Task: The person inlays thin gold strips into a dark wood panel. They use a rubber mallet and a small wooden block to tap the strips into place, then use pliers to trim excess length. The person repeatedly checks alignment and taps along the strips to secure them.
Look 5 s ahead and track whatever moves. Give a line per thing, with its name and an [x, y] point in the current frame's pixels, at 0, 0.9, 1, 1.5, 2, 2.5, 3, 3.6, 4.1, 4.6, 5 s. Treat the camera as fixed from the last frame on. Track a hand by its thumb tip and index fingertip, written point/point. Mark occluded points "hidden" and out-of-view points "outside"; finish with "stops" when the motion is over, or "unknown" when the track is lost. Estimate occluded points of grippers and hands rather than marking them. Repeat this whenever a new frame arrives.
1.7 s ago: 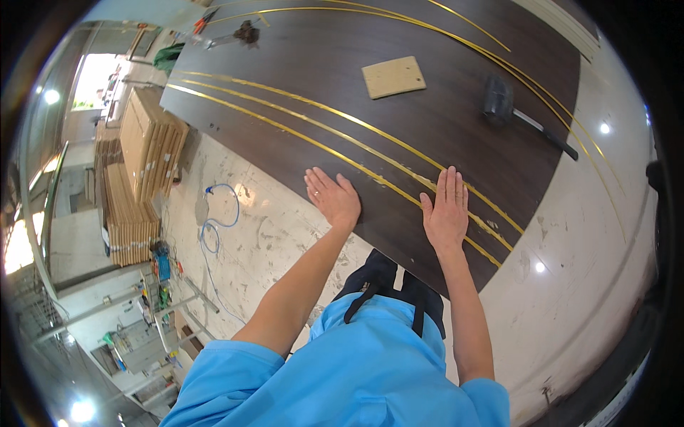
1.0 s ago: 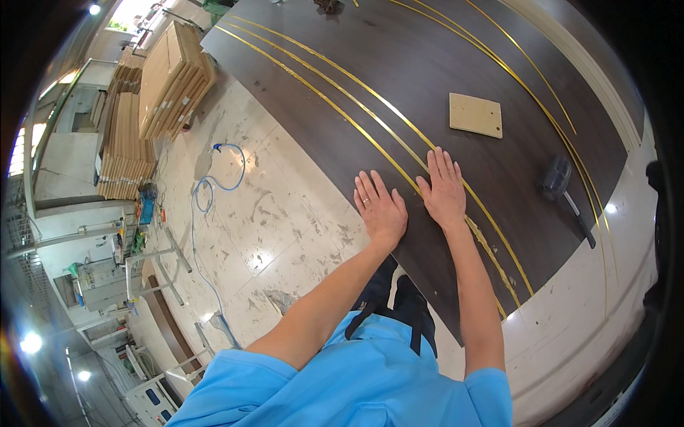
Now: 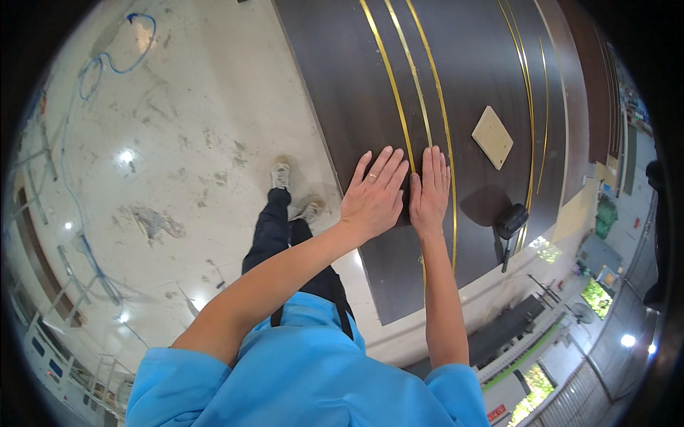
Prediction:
left hand: [399, 192]/[404, 163] [395, 192]/[395, 170] [395, 192]/[395, 170] [397, 197]/[400, 178] [405, 215]/[403, 205] [409, 218]/[403, 211] [412, 222]/[408, 214] [413, 224]/[406, 215] [413, 227]/[407, 217] [399, 213]/[403, 208] [387, 186]/[392, 173]
right hand: [416, 173]/[428, 149] [472, 171]/[469, 174] [466, 176]/[465, 186] [476, 179]/[474, 195] [461, 158]/[463, 179] [457, 142]/[460, 164] [458, 144]/[461, 168] [458, 137]/[459, 160] [457, 132]/[458, 154] [489, 144]/[505, 155] [458, 134]/[499, 138]

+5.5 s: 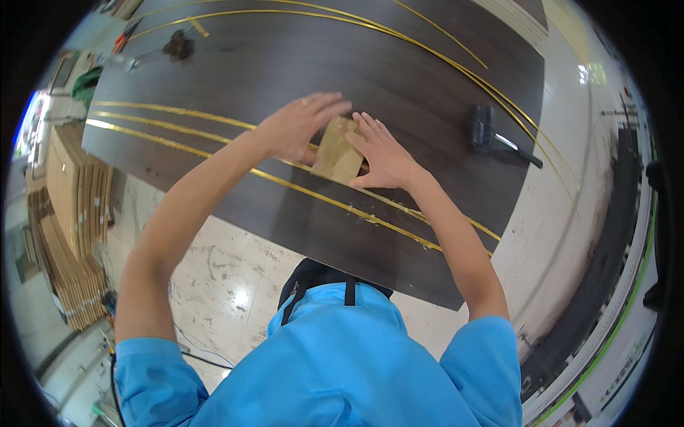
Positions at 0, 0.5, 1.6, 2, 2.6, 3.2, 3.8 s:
small tan wooden block: [339, 152] [327, 161] [370, 172] [349, 162] [325, 151] [316, 148] [283, 139]
black rubber mallet: [493, 133] [489, 136] [397, 209] [379, 196] [358, 171] [349, 167] [303, 162]
left hand: [318, 153]/[342, 105] [306, 193]/[337, 139] [348, 201]/[377, 151] [331, 193]/[356, 140] [305, 181]/[328, 128] [296, 176]/[317, 123] [268, 167]/[287, 115]
right hand: [356, 169]/[354, 123] [488, 160]/[502, 138] [389, 225]/[395, 220] [372, 210]/[379, 204] [356, 192]/[362, 187] [352, 188]/[360, 185] [308, 176]/[315, 176]

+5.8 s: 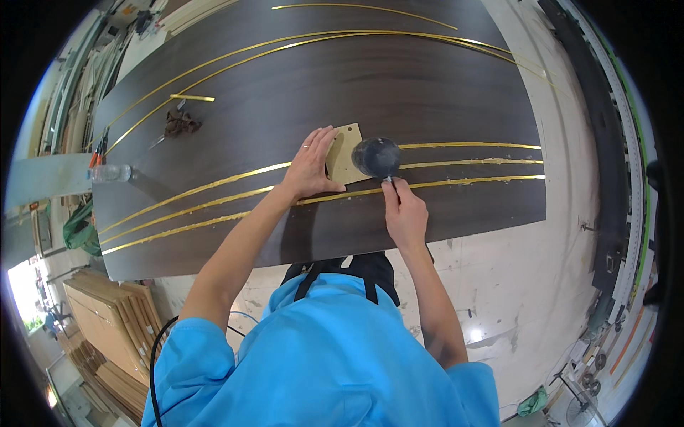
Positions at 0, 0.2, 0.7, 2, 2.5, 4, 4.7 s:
small tan wooden block: [346, 155] [373, 151] [422, 156] [459, 156] [481, 154] [516, 152] [524, 152]
black rubber mallet: [381, 168] [398, 172] [452, 166] [488, 163] [519, 170] [535, 166] [536, 161]
left hand: [340, 189]/[333, 131] [367, 186]/[368, 127] [411, 187]/[414, 126] [443, 187]/[445, 126] [465, 182]/[469, 124] [502, 177]/[508, 128] [512, 176]/[517, 129]
right hand: [381, 187]/[385, 186] [406, 185]/[410, 184] [454, 184]/[453, 184] [484, 189]/[486, 179] [510, 188]/[515, 177] [528, 181]/[530, 177] [532, 178]/[532, 175]

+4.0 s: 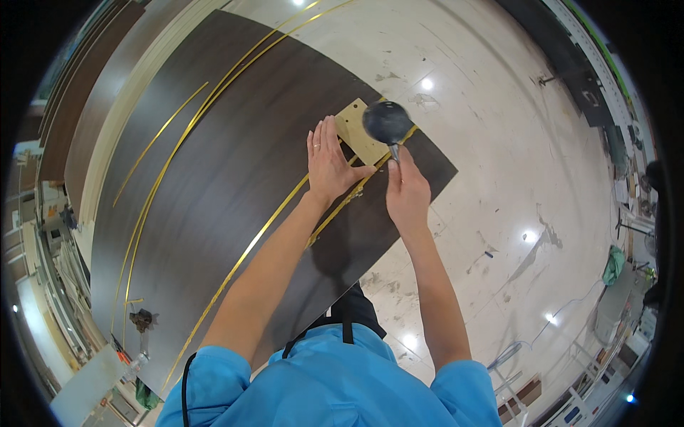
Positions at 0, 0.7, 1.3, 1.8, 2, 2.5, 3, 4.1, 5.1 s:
small tan wooden block: [363, 130] [374, 118] [353, 173] [375, 147] [385, 136] [376, 149] [353, 177] [300, 242] [256, 293]
black rubber mallet: [389, 131] [392, 118] [391, 158] [411, 155] [422, 138] [415, 153] [377, 167] [324, 226] [261, 288]
left hand: [371, 170]/[330, 118] [383, 155]/[343, 104] [359, 211]/[321, 160] [383, 185]/[344, 133] [392, 174]/[353, 121] [384, 185]/[344, 135] [365, 213]/[320, 168] [314, 269]/[264, 235] [274, 313]/[227, 288]
right hand: [392, 159]/[395, 147] [399, 145]/[402, 136] [390, 193]/[395, 175] [407, 183]/[413, 169] [422, 170]/[427, 159] [411, 181]/[414, 168] [383, 200]/[385, 184] [331, 261]/[332, 243] [276, 311]/[277, 295]

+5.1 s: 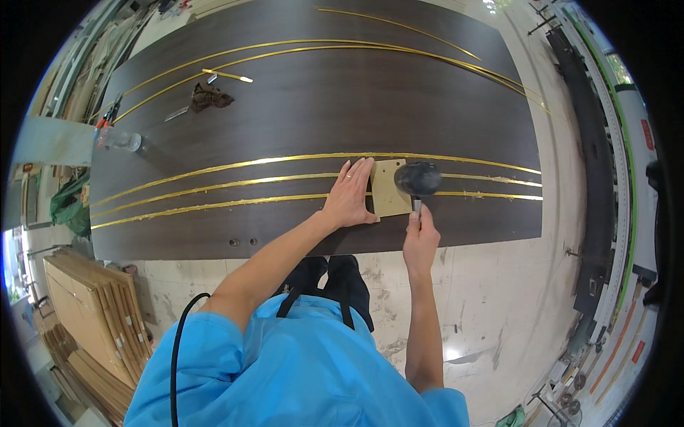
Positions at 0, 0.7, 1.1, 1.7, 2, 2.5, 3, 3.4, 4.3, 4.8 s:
small tan wooden block: [391, 188] [354, 187] [326, 189] [296, 192] [285, 192] [255, 196] [223, 199] [214, 200] [184, 204] [169, 206]
black rubber mallet: [417, 188] [378, 189] [355, 197] [310, 197] [295, 198] [269, 202] [229, 209] [215, 206] [186, 209] [167, 209]
left hand: [376, 219]/[370, 160] [339, 217]/[331, 157] [313, 219]/[305, 160] [284, 223]/[275, 164] [274, 222]/[265, 164] [246, 225]/[238, 171] [218, 228]/[208, 175] [209, 227]/[198, 176] [182, 230]/[170, 183] [168, 231]/[156, 187]
right hand: [413, 215]/[416, 205] [373, 219]/[379, 207] [339, 226]/[349, 215] [308, 225]/[317, 214] [295, 223]/[302, 210] [257, 230]/[269, 217] [226, 232]/[236, 221] [214, 231]/[223, 219] [181, 234]/[190, 221] [168, 233]/[175, 221]

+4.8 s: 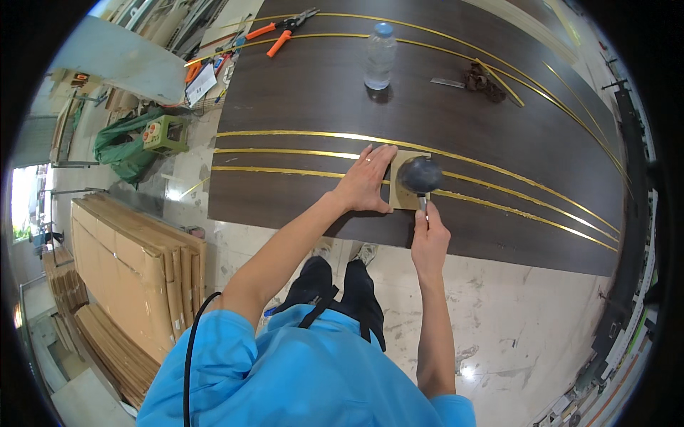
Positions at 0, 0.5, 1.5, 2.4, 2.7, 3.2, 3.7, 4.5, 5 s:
small tan wooden block: [409, 180] [378, 176] [309, 166] [254, 162] [243, 163] [235, 172] [235, 168] [253, 201] [275, 114]
black rubber mallet: [420, 185] [404, 188] [331, 172] [262, 160] [246, 163] [237, 164] [237, 161] [353, 221] [348, 160]
left hand: [388, 209]/[393, 150] [357, 203]/[364, 145] [294, 195]/[292, 138] [245, 190]/[238, 139] [234, 190]/[228, 139] [226, 192]/[225, 140] [223, 191]/[224, 139] [243, 227]/[239, 175] [259, 130]/[256, 115]
right hand: [420, 215]/[424, 202] [389, 211]/[398, 198] [317, 198]/[327, 187] [262, 186]/[270, 174] [249, 184]/[256, 171] [236, 186]/[243, 173] [240, 185]/[247, 173] [337, 238]/[341, 231] [351, 190]/[357, 171]

